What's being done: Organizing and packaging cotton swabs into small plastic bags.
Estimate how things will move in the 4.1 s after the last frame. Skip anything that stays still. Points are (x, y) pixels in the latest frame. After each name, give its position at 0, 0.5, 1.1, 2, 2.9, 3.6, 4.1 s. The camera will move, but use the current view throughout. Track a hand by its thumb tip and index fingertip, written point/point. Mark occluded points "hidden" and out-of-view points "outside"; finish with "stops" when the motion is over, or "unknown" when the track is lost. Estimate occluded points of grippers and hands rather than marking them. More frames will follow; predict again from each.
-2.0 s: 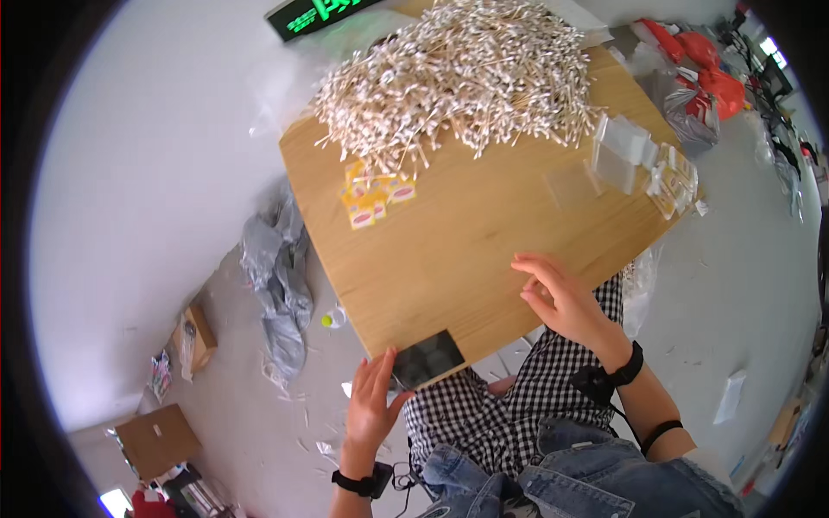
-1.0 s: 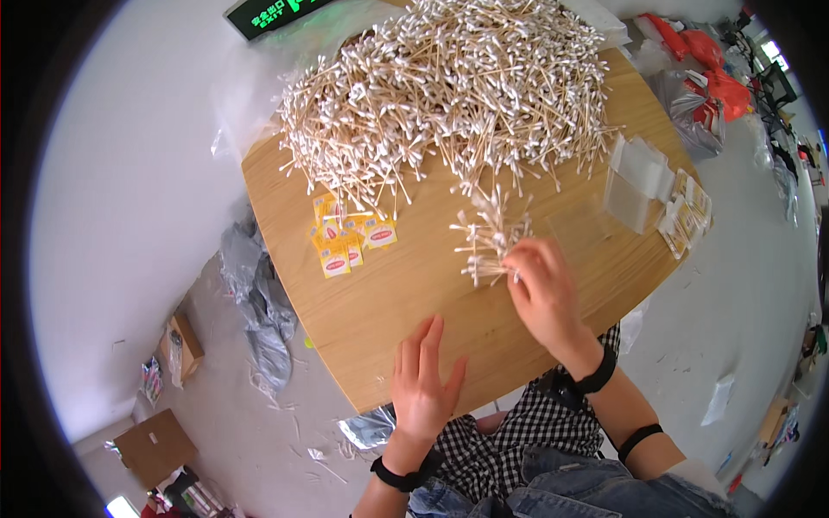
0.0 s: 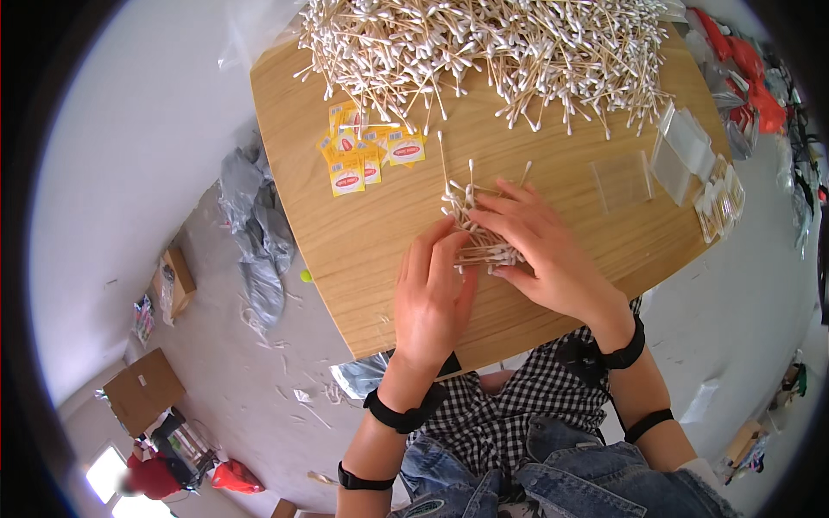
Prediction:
bunch of cotton swabs: (479, 237) (470, 247) (471, 262) (457, 263) (477, 284) (478, 276) (478, 276)
left hand: (469, 267)/(463, 229) (446, 274)/(452, 260) (459, 282)/(457, 250) (455, 289)/(454, 273) (527, 318)/(462, 260) (420, 304)/(406, 284) (408, 251)/(401, 247)
right hand: (499, 269)/(474, 215) (539, 210)/(529, 192) (505, 246)/(468, 210) (486, 247)/(476, 241) (545, 251)/(532, 234) (548, 251)/(538, 235) (548, 252)/(539, 237)

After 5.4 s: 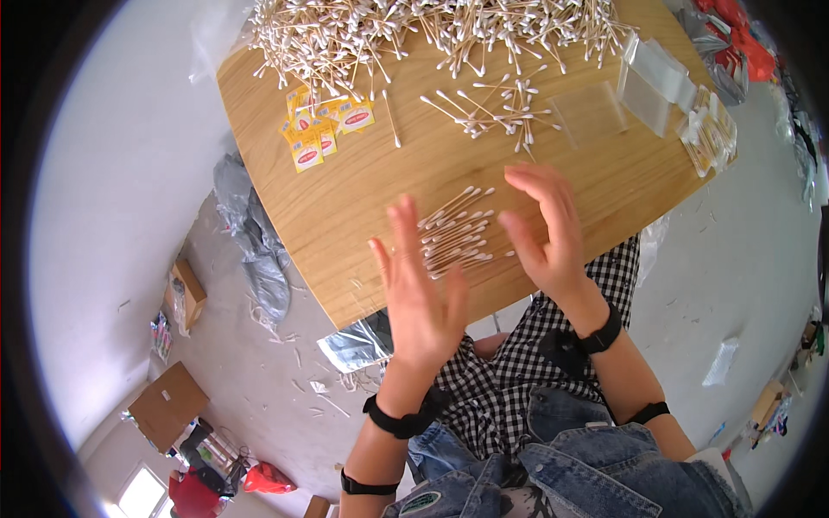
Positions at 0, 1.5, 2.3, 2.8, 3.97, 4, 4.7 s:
bunch of cotton swabs: (453, 234) (457, 217) (452, 211) (447, 218) stops
single cotton swab: hidden hidden (495, 233) (525, 252) (601, 251) (592, 252) hidden
left hand: (453, 268)/(397, 202) (513, 295)/(448, 228) (509, 289)/(436, 222) (444, 261)/(438, 256) (434, 257)/(434, 255) (435, 259)/(435, 256) (435, 258)/(406, 248)
right hand: (509, 211)/(512, 178) (504, 241)/(491, 214) (528, 243)/(513, 227) (523, 271)/(526, 268) (596, 269)/(579, 270) (588, 271)/(570, 273) (692, 245)/(698, 237)

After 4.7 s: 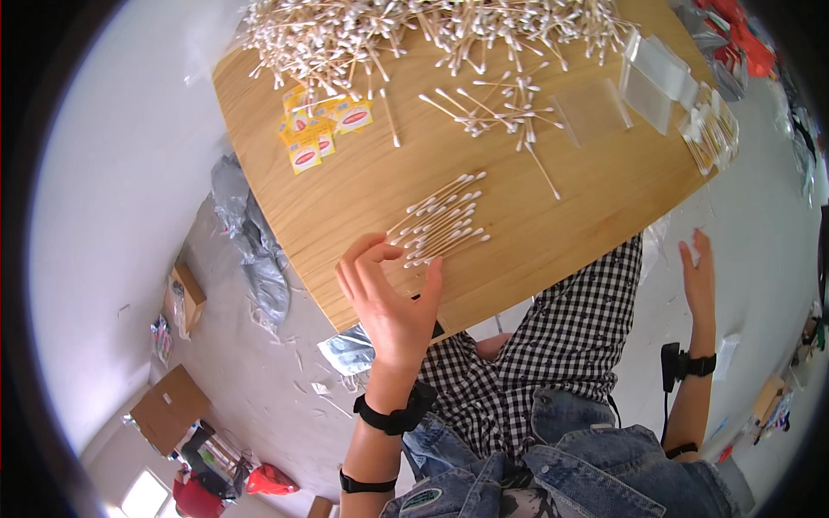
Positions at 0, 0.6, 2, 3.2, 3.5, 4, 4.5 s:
bunch of cotton swabs: (439, 223) (438, 227) (463, 222) (439, 234) (434, 234) (445, 226) (449, 226)
left hand: (429, 263)/(399, 254) (371, 265)/(348, 220) (492, 247)/(420, 195) (362, 269)/(355, 204) (351, 278)/(346, 208) (522, 311)/(467, 244) (526, 311)/(472, 252)
right hand: (689, 241)/(696, 232) (466, 255)/(466, 181) (442, 173)/(431, 157) (511, 200)/(471, 155) (510, 207)/(467, 159) (473, 232)/(459, 219) (464, 248)/(459, 236)

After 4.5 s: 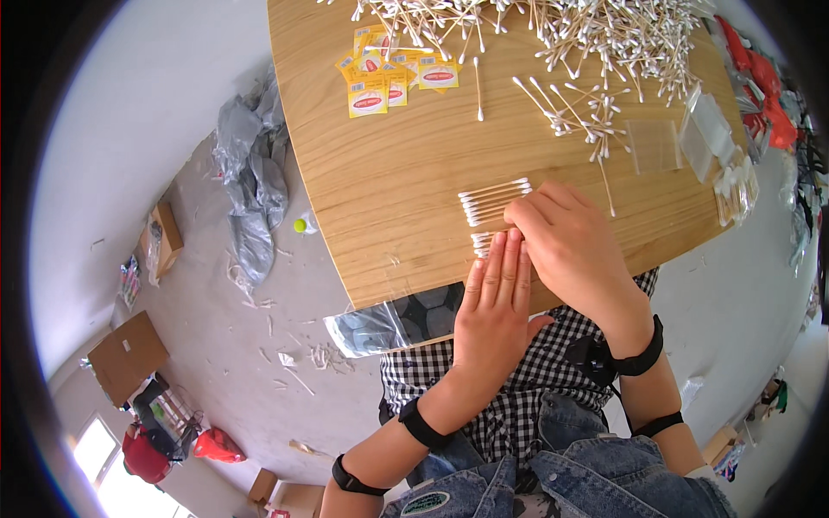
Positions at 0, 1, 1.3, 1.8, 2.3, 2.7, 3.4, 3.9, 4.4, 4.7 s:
bunch of cotton swabs: (495, 215) (503, 231) (504, 230) (508, 225) hidden hidden hidden hidden hidden (516, 219)
left hand: (551, 316)/(516, 247) (545, 294)/(488, 205) (547, 280)/(491, 201) (549, 272)/(494, 193) unknown
right hand: (523, 241)/(523, 227) (571, 248)/(560, 240) (560, 254)/(549, 262) (560, 245)/(552, 255) (560, 241)/(545, 247) (564, 237)/(543, 236) (566, 231)/(545, 219) (562, 234)/(544, 219) (556, 227)/(538, 212) (553, 221)/(542, 205)

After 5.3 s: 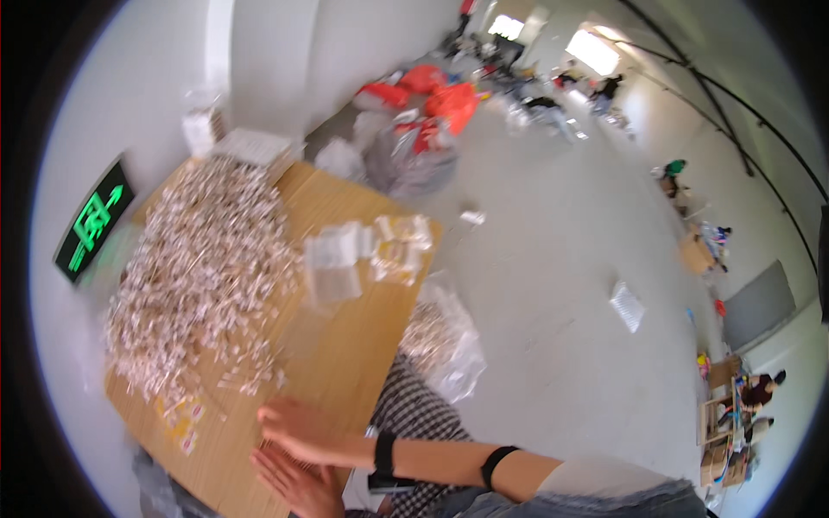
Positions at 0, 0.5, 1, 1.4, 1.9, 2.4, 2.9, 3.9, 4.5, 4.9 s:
bunch of cotton swabs: (302, 446) (306, 454) (302, 445) (304, 449) (295, 450) (298, 452) (281, 460) (310, 448) (287, 460) (294, 470)
single cotton swab: hidden hidden hidden (293, 438) (368, 379) hidden hidden hidden hidden hidden
left hand: (330, 453)/(269, 442) (355, 461)/(282, 451) (360, 451)/(282, 446) (364, 449)/(286, 447) (325, 444)/(278, 425) (300, 463)/(282, 445) (265, 482)/(244, 456) (368, 450)/(292, 441) (273, 490)/(250, 462) (272, 509)/(250, 483)
right hand: (274, 433)/(277, 429) (321, 412)/(309, 404) (323, 426)/(307, 420) (303, 432)/(295, 430) (385, 369)/(379, 368) (430, 335)/(417, 331) (295, 429)/(276, 411) (323, 410)/(308, 396) (305, 432)/(283, 416) (284, 438)/(257, 415)

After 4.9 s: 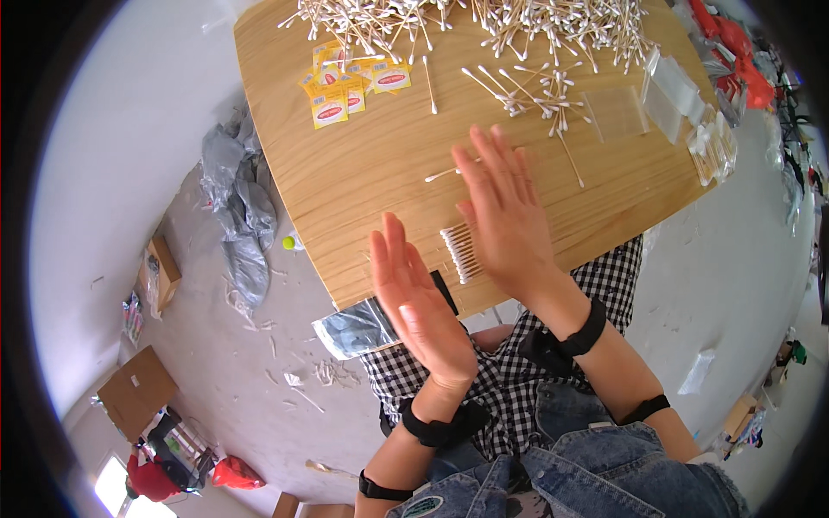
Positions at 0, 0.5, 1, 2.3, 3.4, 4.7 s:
bunch of cotton swabs: (466, 250) (482, 244) (482, 244) (467, 249) hidden (409, 302)
left hand: (399, 290)/(375, 224) (372, 305)/(364, 238) (445, 298)/(419, 261) (440, 261)/(413, 208) (401, 332)/(380, 291) (426, 343)/(424, 327)
right hand: (472, 199)/(466, 147) (523, 176)/(524, 123) (538, 192)/(528, 159) (465, 210)/(456, 156) unknown

